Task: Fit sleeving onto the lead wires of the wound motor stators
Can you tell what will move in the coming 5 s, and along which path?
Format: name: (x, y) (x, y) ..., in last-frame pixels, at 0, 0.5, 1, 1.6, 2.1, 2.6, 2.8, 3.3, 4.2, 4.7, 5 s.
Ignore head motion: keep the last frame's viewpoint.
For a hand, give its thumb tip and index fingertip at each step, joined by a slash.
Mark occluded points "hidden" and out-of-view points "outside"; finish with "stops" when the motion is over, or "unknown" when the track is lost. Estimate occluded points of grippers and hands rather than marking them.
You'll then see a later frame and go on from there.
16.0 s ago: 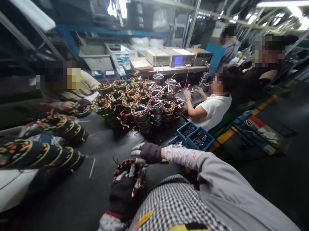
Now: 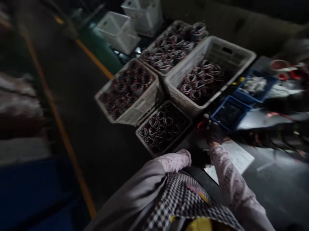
white pen: hidden (243, 164) (238, 173) (233, 182) (235, 187) (234, 186) (235, 188) (238, 195) (237, 193) (234, 190) (232, 191)
handwritten paper notebook: (234, 160) (228, 160) (231, 158) (228, 154) stops
right hand: (207, 123)/(207, 124) (233, 167)/(232, 155) unknown

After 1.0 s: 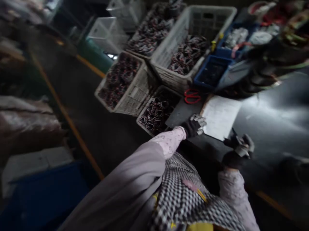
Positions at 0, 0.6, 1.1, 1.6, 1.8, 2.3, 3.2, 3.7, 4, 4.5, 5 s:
white pen: (224, 124) (224, 138) (228, 143) (227, 142) (228, 144) (231, 148) (229, 147) (227, 146) (225, 147) (221, 146) (222, 145)
left hand: (202, 132)/(205, 124) (200, 130)/(202, 122) (200, 132)/(202, 119) (197, 129)/(201, 120) (197, 130)/(202, 120) (198, 130)/(202, 121) (197, 130)/(200, 117) (197, 130)/(198, 116) (197, 130)/(198, 116) (198, 130)/(198, 116) (199, 130)/(201, 119)

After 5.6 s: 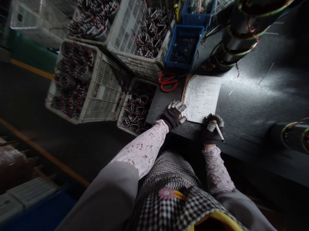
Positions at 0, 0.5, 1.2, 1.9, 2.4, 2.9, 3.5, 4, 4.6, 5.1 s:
white pen: (218, 130) (215, 124) (218, 125) (219, 125) (218, 123) (219, 124) (218, 123) (216, 123) stops
right hand: (213, 120)/(212, 117) (205, 114)/(207, 114) (208, 115)/(207, 114) (208, 116)/(208, 114) (208, 116)/(208, 114) (207, 114)/(207, 113) (207, 115)/(206, 113) stops

